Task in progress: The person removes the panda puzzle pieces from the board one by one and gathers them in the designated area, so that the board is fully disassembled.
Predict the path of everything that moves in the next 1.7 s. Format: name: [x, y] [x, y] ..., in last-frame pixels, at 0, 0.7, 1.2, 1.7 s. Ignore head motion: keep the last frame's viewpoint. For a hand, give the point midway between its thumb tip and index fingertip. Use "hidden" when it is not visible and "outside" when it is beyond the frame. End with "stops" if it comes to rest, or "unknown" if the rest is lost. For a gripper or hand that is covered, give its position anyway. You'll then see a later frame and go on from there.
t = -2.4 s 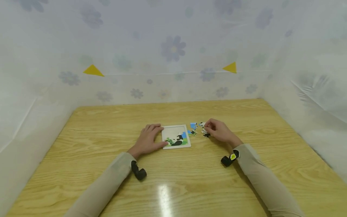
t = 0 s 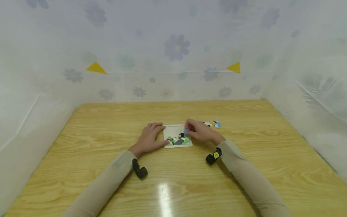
blue and black puzzle piece: [184, 134] [191, 130] [209, 126] [218, 132]
right hand: [187, 132] [192, 128] [210, 126] [220, 129]

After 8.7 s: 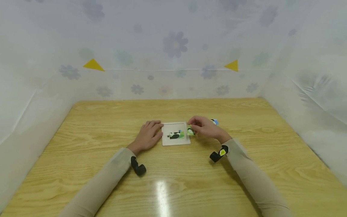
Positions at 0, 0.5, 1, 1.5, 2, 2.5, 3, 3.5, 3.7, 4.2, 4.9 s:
green bamboo and paw puzzle piece: [191, 131] [195, 137] stops
black panda body puzzle piece: [173, 136] [173, 136] [173, 136] [173, 136] [174, 136] [172, 136] [172, 136] [173, 135] [173, 136] [174, 134] [195, 130]
right hand: [191, 126] [197, 132] [197, 133] [193, 132] [178, 133] [175, 136] [175, 136] [176, 135] [177, 136] [176, 133] [198, 130]

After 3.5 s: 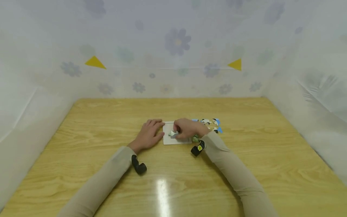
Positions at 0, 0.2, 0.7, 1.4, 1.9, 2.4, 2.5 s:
black panda body puzzle piece: [174, 134] [174, 135] [175, 133] [197, 130] [207, 137] stops
right hand: [178, 134] [178, 135] [178, 132] [199, 129] [211, 135] stops

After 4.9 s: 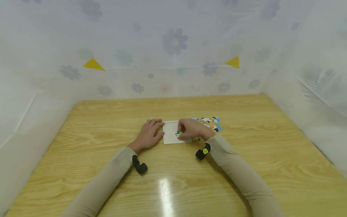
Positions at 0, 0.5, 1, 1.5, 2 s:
green grass corner puzzle piece: [179, 134] [181, 132] [189, 131] [211, 127] [221, 134]
right hand: [181, 135] [180, 135] [189, 134] [210, 129] [220, 132]

